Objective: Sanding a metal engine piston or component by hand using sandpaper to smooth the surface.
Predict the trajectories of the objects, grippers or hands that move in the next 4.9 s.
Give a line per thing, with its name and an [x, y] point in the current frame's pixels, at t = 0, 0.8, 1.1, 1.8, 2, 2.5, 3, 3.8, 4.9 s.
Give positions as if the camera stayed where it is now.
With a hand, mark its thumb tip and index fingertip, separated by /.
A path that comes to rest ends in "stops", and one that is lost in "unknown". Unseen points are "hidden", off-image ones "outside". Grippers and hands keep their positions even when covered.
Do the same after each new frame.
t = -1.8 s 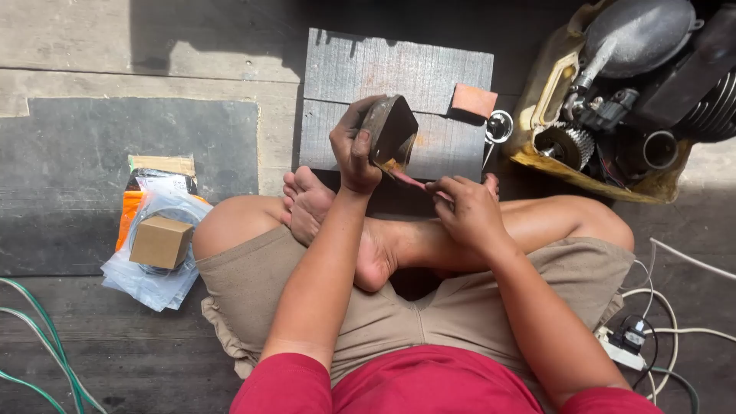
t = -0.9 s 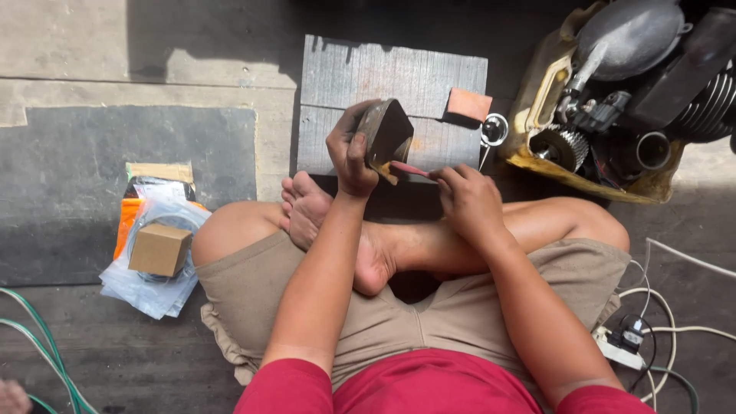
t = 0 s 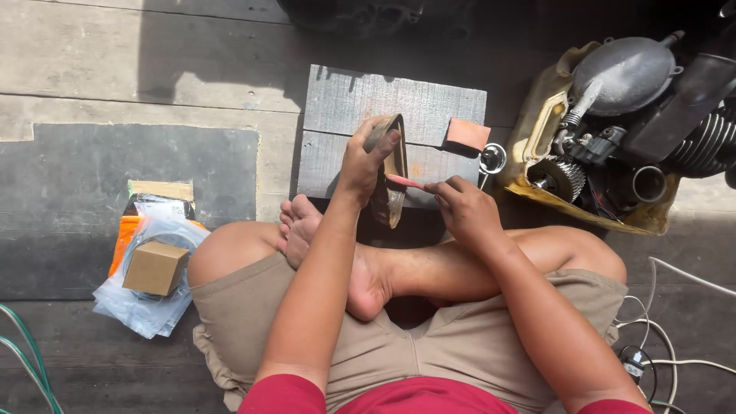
rusty metal cover: [389, 170] [390, 168] [389, 168] [386, 154] [389, 162] [390, 164] [325, 221] [218, 346] [425, 236]
red-handled wire brush: [414, 184] [414, 201] [415, 189] [425, 180] [423, 191] [424, 187] [413, 218] [400, 237] [442, 226]
left hand: [401, 129]/[393, 115] [400, 137]/[395, 116] [401, 139]/[394, 117] [402, 177]/[384, 115] [408, 192]/[386, 126] [411, 194]/[386, 128] [298, 266]/[276, 158] outside/[132, 267] [430, 328]/[415, 199]
right hand: [437, 195]/[431, 191] [435, 210]/[436, 205] [440, 201]/[434, 195] [448, 198]/[441, 191] [448, 201]/[446, 197] [446, 196]/[443, 194] [466, 230]/[442, 218] [461, 249]/[434, 234] [475, 241]/[464, 233]

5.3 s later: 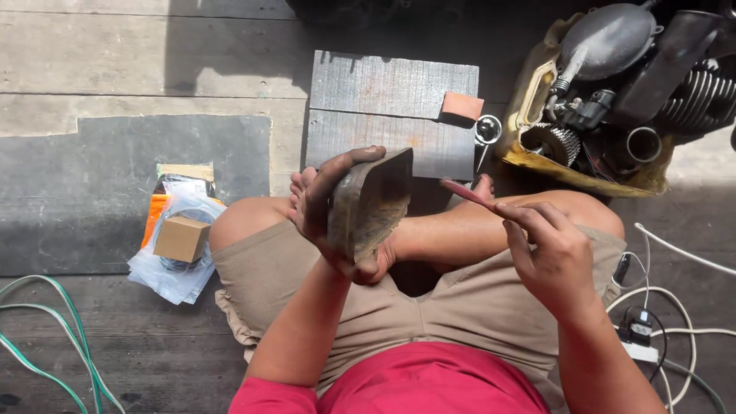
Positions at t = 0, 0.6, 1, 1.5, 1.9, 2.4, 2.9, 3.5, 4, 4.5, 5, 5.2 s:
rusty metal cover: [373, 207] [383, 220] [384, 222] [380, 141] [382, 144] [379, 158] [393, 164] [432, 165] [599, 236] [596, 250] [454, 194] [416, 177]
red-handled wire brush: [474, 197] [475, 199] [425, 215] [445, 161] [411, 156] [407, 161] [408, 169] [453, 166] [591, 237] [615, 242] [486, 179] [415, 170]
left hand: [374, 286]/[347, 163] [373, 285]/[377, 166] [384, 287]/[373, 168] [411, 168]/[367, 102] [409, 167]/[380, 109] [403, 193]/[378, 119] [417, 202]/[403, 124] [448, 191]/[439, 119] [595, 289]/[623, 182] [579, 291]/[618, 214] [461, 230]/[450, 150] [435, 198]/[416, 133]
right hand: [510, 218]/[497, 207] [514, 224]/[497, 209] [464, 230]/[447, 223] [465, 180]/[462, 166] [430, 164]/[427, 155] [428, 166]/[428, 162] [426, 175]/[424, 173] [471, 176]/[469, 172] [621, 250]/[620, 240] [639, 265]/[650, 250] [518, 187]/[519, 178] [437, 170]/[439, 167]

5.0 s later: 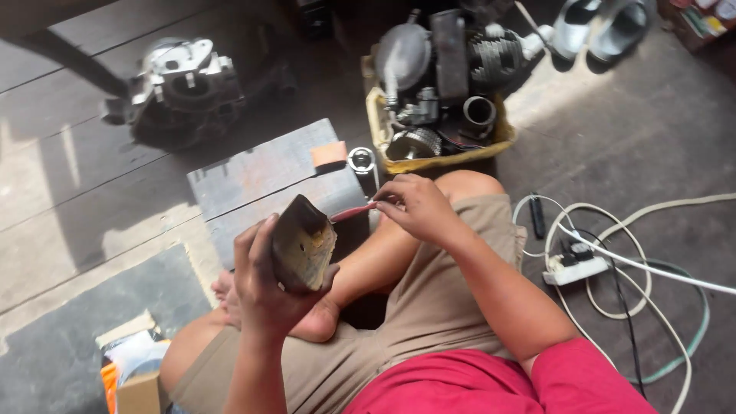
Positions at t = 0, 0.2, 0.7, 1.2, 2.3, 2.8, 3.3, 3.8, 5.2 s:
rusty metal cover: [304, 244] [285, 242] [276, 239] [278, 244] [260, 226] [272, 219] [279, 231] [280, 224] [268, 228]
red-handled wire brush: [353, 213] [316, 229] [313, 223] [309, 229] [292, 219] [303, 222] [310, 236] [304, 216] [308, 217]
folded orange sandpaper: [329, 154] [329, 154] [329, 154] [329, 154] [329, 154] [329, 154] [329, 154] [329, 154] [286, 262]
left hand: [334, 266]/[273, 216] [315, 250]/[261, 211] [307, 247]/[258, 208] [305, 254]/[264, 207] [283, 248]/[242, 190] [269, 200]/[250, 176] [266, 192]/[266, 191] [286, 222]/[261, 206] [260, 248]/[243, 218]
right hand: [380, 206]/[379, 199] [332, 221]/[335, 217] [331, 216]/[336, 212] [325, 224]/[333, 219] [309, 217]/[317, 214] [322, 217]/[323, 212] [328, 225]/[328, 223] [324, 212]/[324, 210] [287, 252]/[273, 253]

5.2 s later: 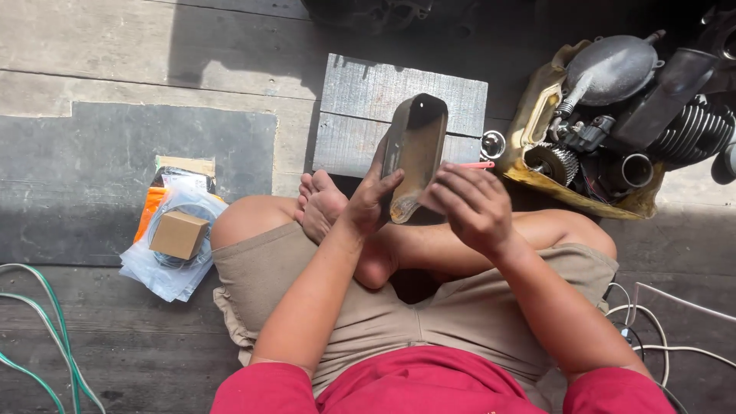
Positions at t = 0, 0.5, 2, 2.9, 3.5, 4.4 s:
rusty metal cover: [414, 154] [421, 163] [401, 139] [402, 143] [404, 142] [372, 180]
left hand: [400, 169]/[390, 129] [435, 186]/[422, 143] [378, 175]/[375, 133] [368, 170]/[368, 152] [380, 173]/[370, 156] [313, 233]/[321, 199]
right hand: [442, 193]/[426, 184] [436, 177]/[427, 170] [415, 170]/[399, 154] [416, 166]/[404, 153] [414, 182]/[394, 167] [395, 240]/[371, 220]

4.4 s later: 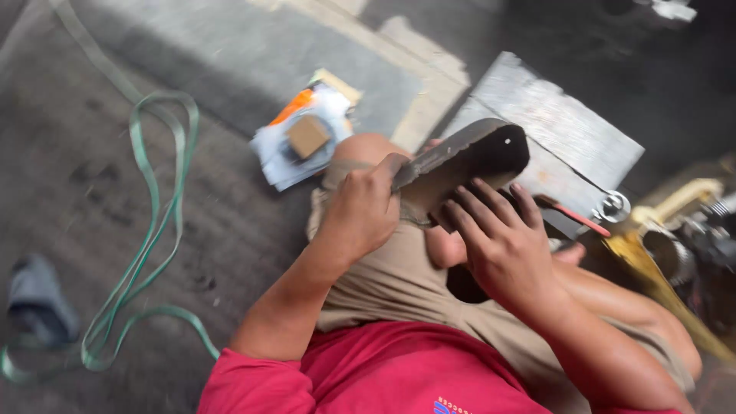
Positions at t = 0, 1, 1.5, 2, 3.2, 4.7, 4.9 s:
rusty metal cover: [462, 167] [386, 261] [526, 157] [530, 141] stops
pile of plastic parts packets with small cardboard box: [306, 133] [306, 133] [306, 133] [306, 133] [306, 133] [306, 133] [270, 132]
left hand: [388, 189]/[407, 164] [326, 310]/[330, 274] [451, 180]/[465, 154] [486, 150]/[485, 134] [483, 139]/[487, 136] [419, 102]/[408, 72] [329, 139]/[329, 99]
right hand: [456, 228]/[443, 201] [425, 295]/[401, 269] [506, 222]/[488, 193] [502, 201]/[503, 159] [474, 202]/[503, 159] [478, 209]/[505, 162] [481, 206]/[505, 163]

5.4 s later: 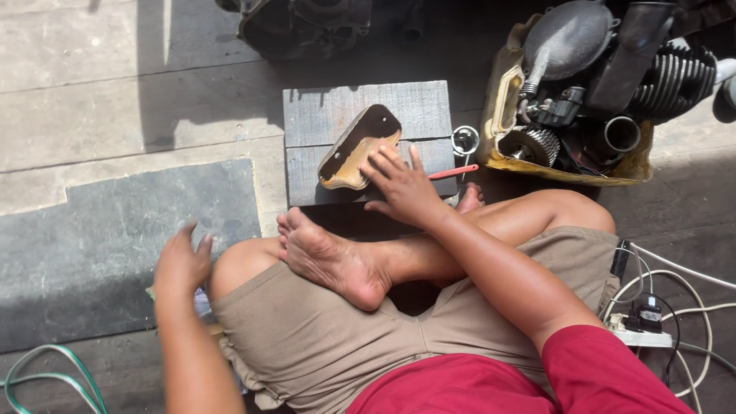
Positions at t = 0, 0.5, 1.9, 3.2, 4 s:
rusty metal cover: [358, 146] [367, 142] [371, 143] [373, 140] [370, 135]
folded orange sandpaper: [377, 149] hidden [381, 164] [384, 152] [368, 156]
pile of plastic parts packets with small cardboard box: [198, 304] [189, 338] stops
left hand: [211, 238]/[196, 227] [343, 169]/[339, 152] [359, 162]/[353, 148] [356, 157]/[352, 145] [352, 152]/[350, 146]
right hand: [366, 209]/[362, 166] [370, 209]/[366, 164] [377, 215]/[362, 179] [378, 196]/[365, 165] [372, 168]/[368, 165]

